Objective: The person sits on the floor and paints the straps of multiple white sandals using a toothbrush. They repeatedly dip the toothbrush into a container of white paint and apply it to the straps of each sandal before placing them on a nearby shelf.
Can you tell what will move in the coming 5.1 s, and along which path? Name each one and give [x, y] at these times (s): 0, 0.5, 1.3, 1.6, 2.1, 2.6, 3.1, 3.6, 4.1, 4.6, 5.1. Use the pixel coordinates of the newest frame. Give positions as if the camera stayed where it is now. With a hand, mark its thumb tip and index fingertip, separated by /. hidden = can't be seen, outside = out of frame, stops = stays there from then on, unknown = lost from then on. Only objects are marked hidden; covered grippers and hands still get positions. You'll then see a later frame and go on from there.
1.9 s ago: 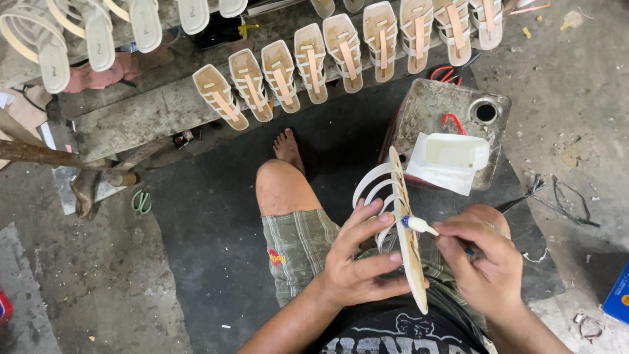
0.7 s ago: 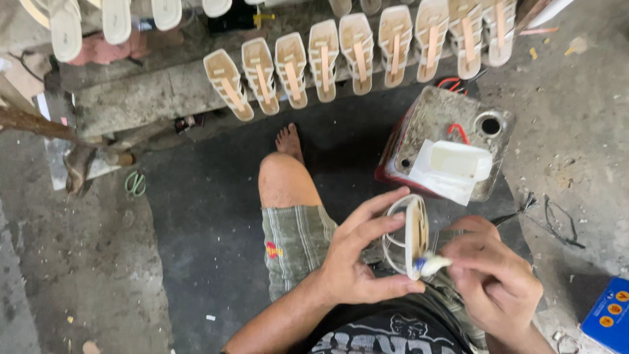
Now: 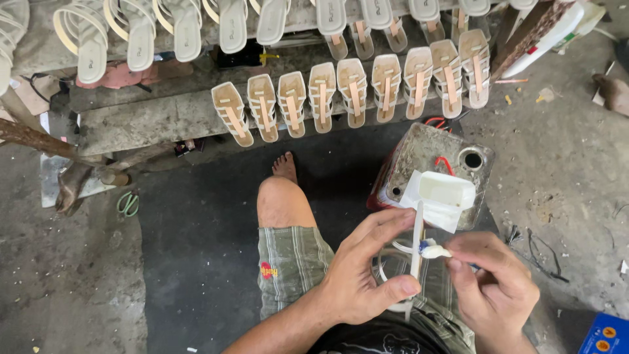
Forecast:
white and blue toothbrush: [450, 255] [454, 237] [469, 268] [470, 275] [468, 257] [445, 251] [472, 205] [494, 229] [441, 265] [448, 281] [457, 292]
white strappy sandal: [415, 258] [416, 281] [423, 291] [423, 287] [424, 292] [405, 297] [378, 296] [384, 278] [409, 286] [408, 281] [407, 279]
left hand: [416, 289]/[407, 220] [410, 262]/[419, 205] [410, 232]/[431, 202] [407, 223]/[430, 203] [410, 230]/[432, 213] [371, 230]/[411, 243] [354, 272]/[378, 246] [365, 257]/[369, 215] [402, 289]/[396, 217] [398, 278]/[384, 207] [403, 284]/[390, 207]
right hand: [453, 255]/[456, 249] [460, 242]/[461, 236] [472, 264]/[479, 256] [473, 269]/[482, 262] [477, 256]/[482, 250] [451, 267]/[451, 258] [461, 205]/[459, 199] [482, 230]/[477, 223] [447, 267]/[449, 258] [453, 284]/[458, 275] [466, 290]/[468, 281]

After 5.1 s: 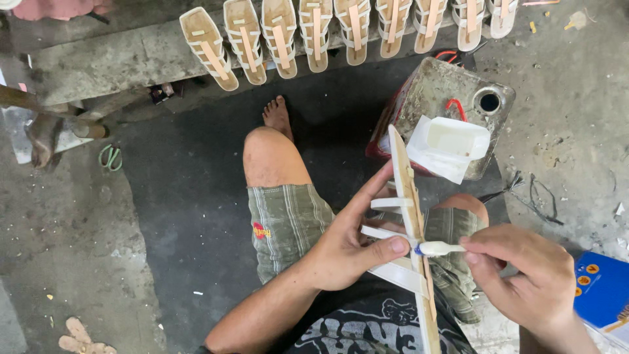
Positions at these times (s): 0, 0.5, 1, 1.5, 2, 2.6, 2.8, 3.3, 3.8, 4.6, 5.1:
white and blue toothbrush: [460, 249] [459, 249] [494, 269] [441, 235] [420, 229] [445, 230] [445, 241] [473, 137] [448, 219] [442, 229] [447, 235]
white strappy sandal: [411, 241] [412, 239] [394, 205] [376, 159] [376, 169] [402, 176] [396, 176] [370, 195] [379, 179] [386, 187] [381, 179]
left hand: [406, 247]/[395, 163] [406, 250]/[389, 163] [381, 244]/[333, 155] [354, 205]/[389, 168] [352, 215]/[388, 187] [389, 241]/[407, 201] [380, 228]/[396, 187] [359, 206]/[377, 204] [371, 205]/[389, 196] [385, 219]/[398, 213] [387, 213]/[399, 204]
right hand: [470, 247]/[473, 239] [464, 247]/[472, 239] [458, 282]/[442, 253] [423, 239]/[427, 215] [431, 220]/[440, 213] [446, 228]/[452, 217] [457, 234]/[458, 222] [456, 139]/[457, 138] [452, 221]/[448, 208] [449, 233]/[451, 223] [452, 238]/[455, 228]

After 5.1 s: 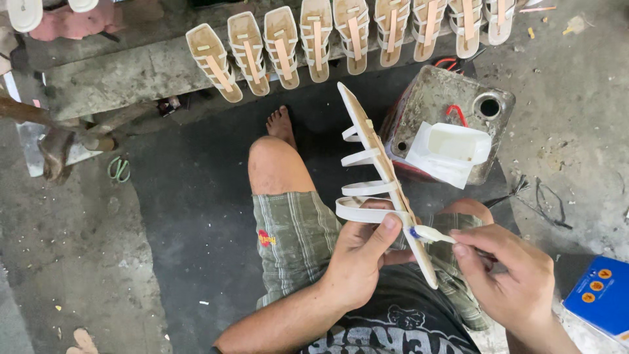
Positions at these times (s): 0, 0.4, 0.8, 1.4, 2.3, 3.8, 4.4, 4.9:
white and blue toothbrush: [452, 240] [458, 257] [471, 270] [474, 152] [429, 244] [459, 195] [474, 206] [473, 225]
white strappy sandal: [383, 185] [384, 180] [411, 180] [386, 188] [399, 199] [424, 227] [431, 245] [434, 241]
left hand: [391, 219]/[402, 209] [384, 209]/[400, 201] [399, 217]/[418, 216] [397, 221]/[371, 172] [393, 231]/[390, 228] [418, 245]/[418, 181] [427, 241]/[424, 166] [424, 227]/[417, 157]
right hand: [457, 243]/[460, 233] [462, 260]/[465, 249] [441, 233]/[465, 229] [470, 155]/[470, 144] [433, 249]/[429, 234] [459, 205]/[464, 191] [477, 211]/[481, 200] [477, 224]/[481, 215]

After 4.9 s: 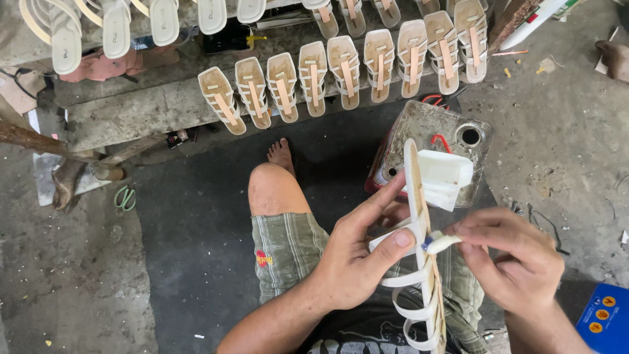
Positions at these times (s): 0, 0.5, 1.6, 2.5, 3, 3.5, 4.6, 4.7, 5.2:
white and blue toothbrush: [459, 239] [457, 235] [464, 179] [447, 266] [446, 265] [453, 277] [453, 286] [457, 287] [456, 293]
white strappy sandal: [421, 251] [421, 255] [375, 255] [404, 251] [403, 250] [399, 243] [394, 239] [393, 239] [390, 237]
left hand: [409, 237]/[402, 175] [410, 243]/[404, 178] [341, 231]/[350, 209] [390, 252]/[376, 192] [395, 252]/[378, 190] [388, 247]/[373, 189] [383, 247]/[366, 185] [383, 246]/[365, 185] [372, 241]/[358, 185]
right hand: [463, 239]/[465, 229] [461, 236]/[464, 227] [460, 187]/[458, 180] [450, 265]/[448, 253] [451, 268]/[451, 258] [458, 278]/[459, 267] [464, 286]/[463, 273] [463, 286]/[463, 273] [458, 294]/[454, 279]

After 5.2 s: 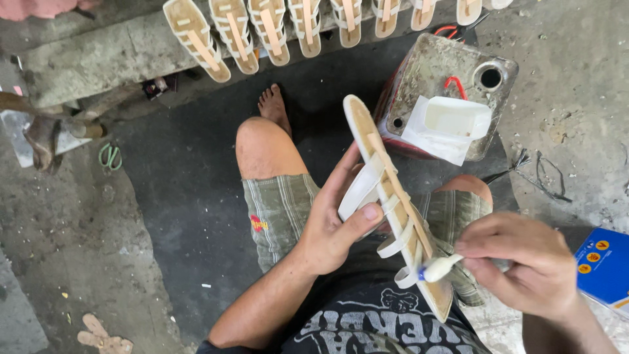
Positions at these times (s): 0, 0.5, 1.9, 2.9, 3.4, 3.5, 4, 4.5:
white and blue toothbrush: [460, 257] [426, 175] [476, 73] [448, 121] [439, 137] [424, 130] [453, 186] [440, 201]
white strappy sandal: [395, 206] [386, 214] [222, 74] [162, 49] stops
white strappy sandal: outside outside outside outside outside [217, 32] [392, 154] [383, 183]
left hand: [375, 210]/[359, 144] [343, 225]/[343, 155] [270, 97]/[201, 84] [142, 42]/[120, 51] [178, 71]/[191, 72] [304, 109]/[310, 106] [352, 158]/[353, 117] [354, 184]/[357, 137]
right hand: [462, 257]/[459, 243] [425, 191]/[421, 177] [451, 45]/[464, 32] [413, 116]/[420, 108] [400, 134]/[404, 124] [399, 144]/[400, 132] [407, 213]/[444, 197] [406, 237]/[423, 202]

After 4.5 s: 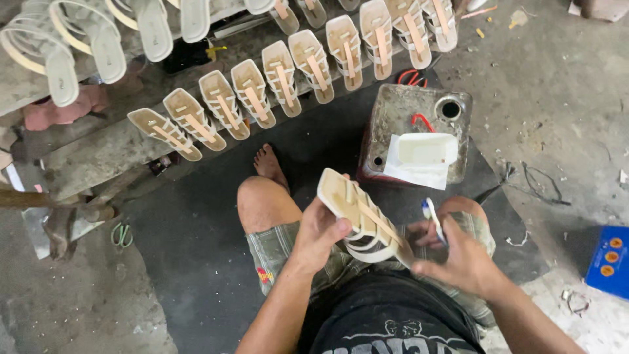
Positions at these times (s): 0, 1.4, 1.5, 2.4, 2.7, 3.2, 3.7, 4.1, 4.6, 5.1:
white and blue toothbrush: [437, 226] [422, 234] [421, 233] [433, 247] [430, 257] [437, 248] [441, 262] [437, 253] [433, 200] [444, 220]
white strappy sandal: [364, 218] [378, 222] [377, 221] [384, 229] [383, 229] [397, 244] [398, 243] [401, 239] [396, 252] [407, 258]
left hand: [349, 223]/[345, 179] [402, 271]/[384, 247] [403, 270]/[383, 245] [408, 284]/[386, 268] [407, 278]/[387, 257] [416, 296]/[390, 249] [409, 292]/[380, 235] [417, 296]/[381, 225] [381, 250]/[387, 183] [383, 229]/[397, 185]
right hand: [413, 268]/[422, 229] [425, 243]/[423, 228] [425, 241]/[426, 227] [434, 253]/[436, 241] [433, 262]/[432, 249] [440, 255]/[439, 242] [443, 263]/[444, 253] [441, 256]/[443, 248] [434, 205]/[443, 196] [446, 221]/[451, 212]

